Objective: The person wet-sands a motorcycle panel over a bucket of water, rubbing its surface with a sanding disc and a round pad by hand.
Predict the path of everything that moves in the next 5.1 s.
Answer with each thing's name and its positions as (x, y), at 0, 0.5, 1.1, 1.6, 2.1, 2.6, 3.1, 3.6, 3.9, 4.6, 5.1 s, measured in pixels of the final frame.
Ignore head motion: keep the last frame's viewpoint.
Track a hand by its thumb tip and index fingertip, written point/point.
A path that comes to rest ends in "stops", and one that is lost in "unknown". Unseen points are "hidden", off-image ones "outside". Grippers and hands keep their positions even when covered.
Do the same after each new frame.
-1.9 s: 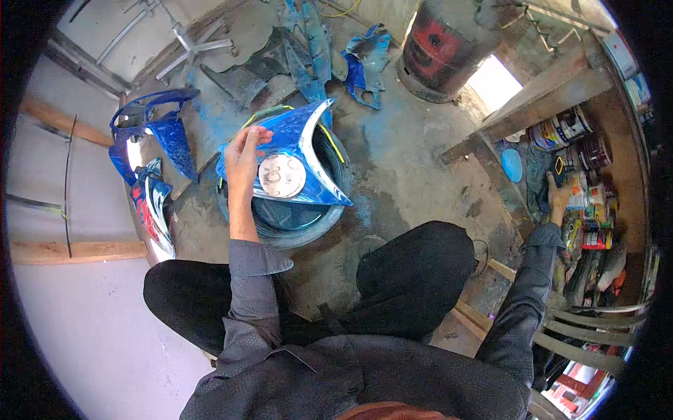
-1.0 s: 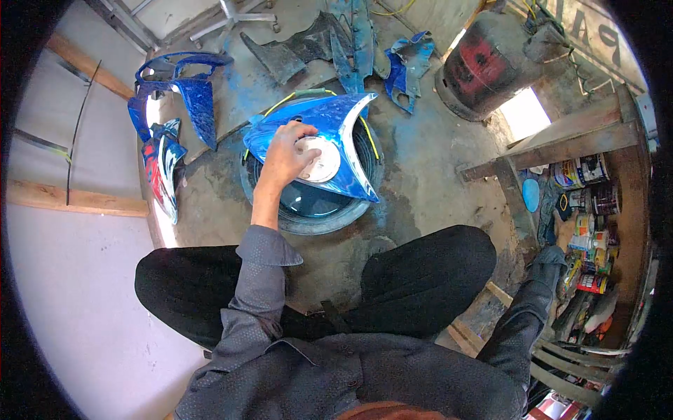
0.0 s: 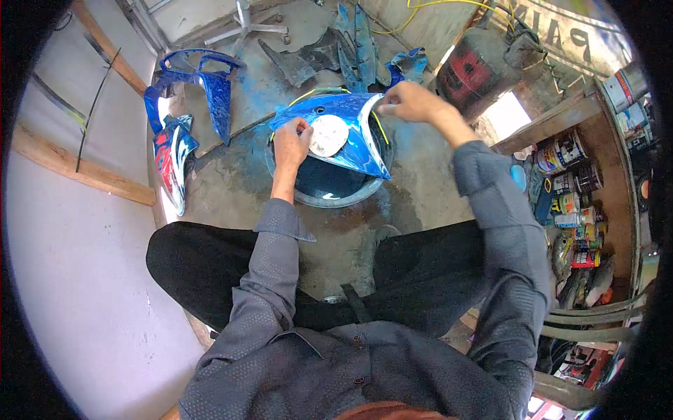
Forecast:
blue motorcycle fairing panel with white trim: (342, 128) (342, 128) (342, 128) (342, 128) (342, 128) (329, 129) (336, 128) (378, 124) (360, 131) (350, 136) (348, 137)
round red sanding disc with white back: (327, 135) (331, 132) (303, 117) (246, 135) (235, 173) (246, 192) (221, 142) (314, 149) hidden hidden hidden
round red sanding disc with white back: (328, 135) (333, 131) (336, 118) (282, 135) (252, 190) stops
left hand: (310, 125)/(306, 125) (313, 124)/(310, 125) (292, 119)/(291, 117) (237, 134)/(244, 125) (231, 165)/(229, 160) (242, 190)/(236, 187) (222, 131)/(223, 129) (320, 143)/(315, 141) (307, 151)/(303, 147) (308, 150)/(304, 151) (307, 141)/(303, 144)
right hand: (380, 107)/(387, 102) (348, 125)/(347, 132) (349, 123)/(347, 125) (293, 137)/(293, 139) (256, 156)/(250, 142) (333, 99)/(333, 98) (347, 122)/(350, 121) (381, 129)/(389, 125) (358, 141)/(364, 133) (348, 148)/(356, 142) (346, 151)/(354, 143)

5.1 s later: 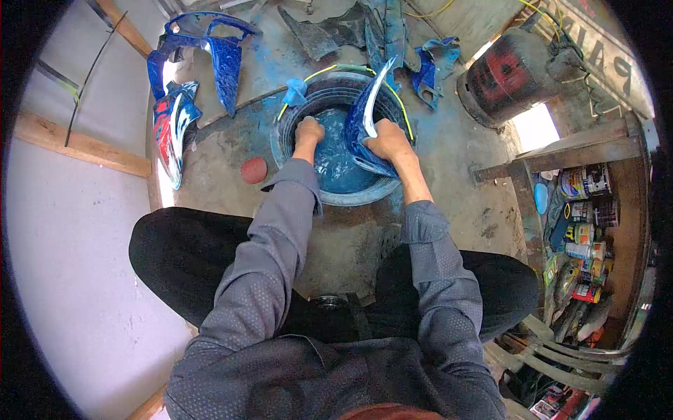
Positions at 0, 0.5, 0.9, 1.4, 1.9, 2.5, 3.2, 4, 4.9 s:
blue motorcycle fairing panel with white trim: (367, 123) (367, 121) (365, 124) (367, 114) (394, 108) (373, 121) (368, 123) (362, 117) (367, 125)
round red sanding disc with white back: hidden (337, 139) (334, 142) (329, 145) (317, 123) (307, 98) (335, 101) (280, 66) (313, 84)
left hand: (320, 122)/(315, 124) (339, 125)/(343, 126) (320, 142)/(319, 140) (339, 126)/(339, 131) (322, 108)/(318, 106) (316, 90)/(313, 83) (347, 103)/(350, 92) (292, 68)/(288, 64) (321, 91)/(325, 81)
right hand: (364, 140)/(374, 132) (364, 142)/(371, 132) (364, 142)/(372, 134) (365, 139)/(373, 133) (391, 135)/(401, 132) (385, 123)/(382, 124) (379, 123)/(377, 126) (376, 118)/(372, 124) (375, 127)/(375, 129)

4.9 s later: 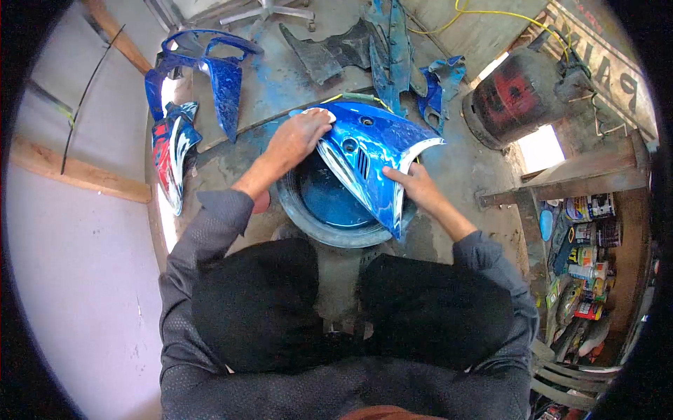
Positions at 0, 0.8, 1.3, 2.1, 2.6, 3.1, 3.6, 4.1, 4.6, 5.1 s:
round red sanding disc with white back: (319, 120) (343, 134) (374, 180) (358, 139) (366, 181) (360, 184) (332, 157) (318, 148) (322, 154) (338, 181)
left hand: (328, 128)/(332, 115) (354, 147)/(356, 130) (369, 201)/(385, 184) (357, 157)/(370, 144) (361, 196)/(372, 183) (355, 197)/(367, 187) (330, 168)/(330, 149) (314, 155)/(332, 142) (327, 167)/(341, 159) (343, 189)/(356, 184)
right hand: (385, 166)/(383, 166) (384, 170)/(381, 167) (402, 151)/(382, 164) stops

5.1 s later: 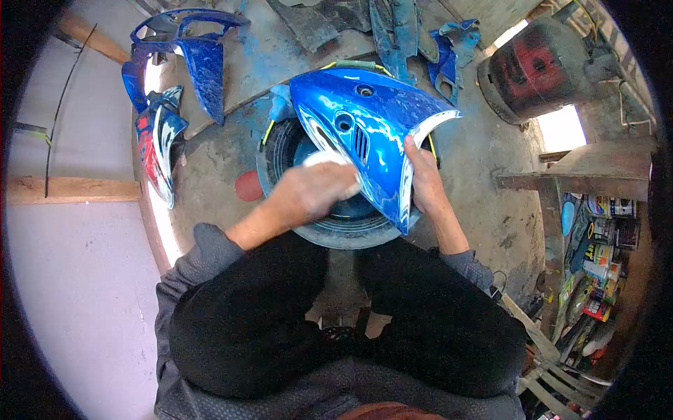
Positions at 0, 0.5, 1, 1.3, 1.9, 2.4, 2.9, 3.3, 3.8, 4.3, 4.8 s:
round red sanding disc with white back: (330, 173) (337, 186) (304, 134) (339, 187) (375, 179) (361, 145) (341, 121) (344, 140) (375, 177) (372, 134) (348, 111)
left hand: (337, 183)/(353, 177) (338, 196)/(360, 195) (307, 147)/(324, 138) (341, 200)/(364, 193) (379, 193)/(400, 188) (360, 162)/(379, 151) (347, 136)/(365, 119) (348, 164)/(372, 152) (376, 192)/(396, 183) (373, 151)/(391, 134) (367, 125)/(379, 107)

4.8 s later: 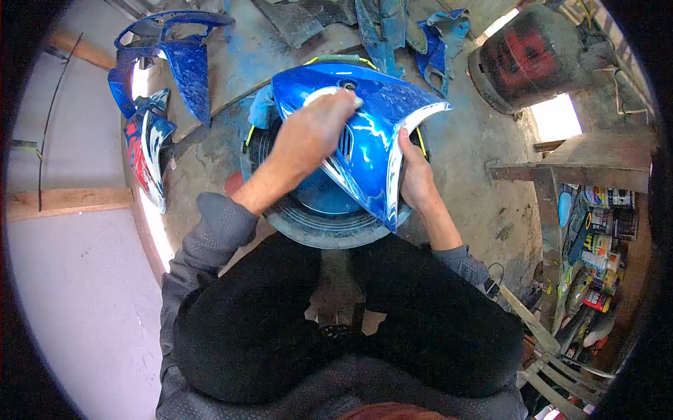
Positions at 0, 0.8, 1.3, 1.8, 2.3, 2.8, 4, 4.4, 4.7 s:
round red sanding disc with white back: (329, 107) (289, 89) (329, 126) (358, 194) (340, 111) (365, 176) (345, 138) (343, 133) (360, 154)
left hand: (350, 121)/(362, 102) (299, 98)/(309, 81) (335, 143)/(347, 125) (352, 211)/(375, 205) (339, 132)/(358, 110) (360, 193)/(385, 183) (344, 155)/(361, 142) (339, 136)/(360, 125) (352, 159)/(374, 149)
right hand: (403, 124)/(372, 138) (401, 124)/(372, 139) (398, 127)/(370, 148) stops

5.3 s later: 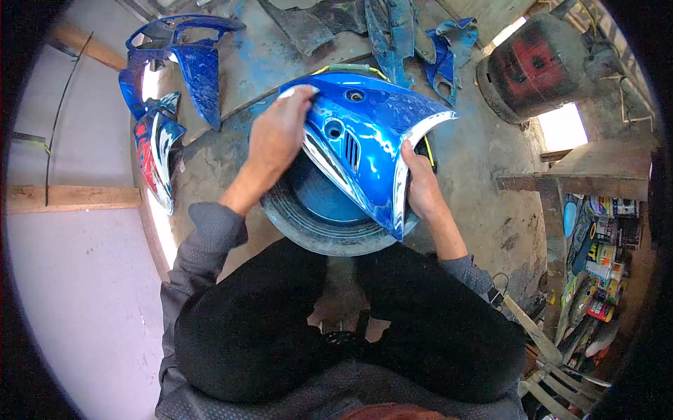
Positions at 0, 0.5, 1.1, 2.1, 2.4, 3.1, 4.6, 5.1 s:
round red sanding disc with white back: (299, 100) (334, 137) (328, 113) (366, 191) (368, 199) (372, 190) (360, 206) (311, 160)
left hand: (313, 112)/(326, 92) (339, 150)/(357, 131) (339, 129)/(349, 111) (358, 208)/(380, 200) (364, 217)/(388, 210) (364, 201)/(388, 193) (350, 221)/(375, 212) (313, 173)/(327, 159)

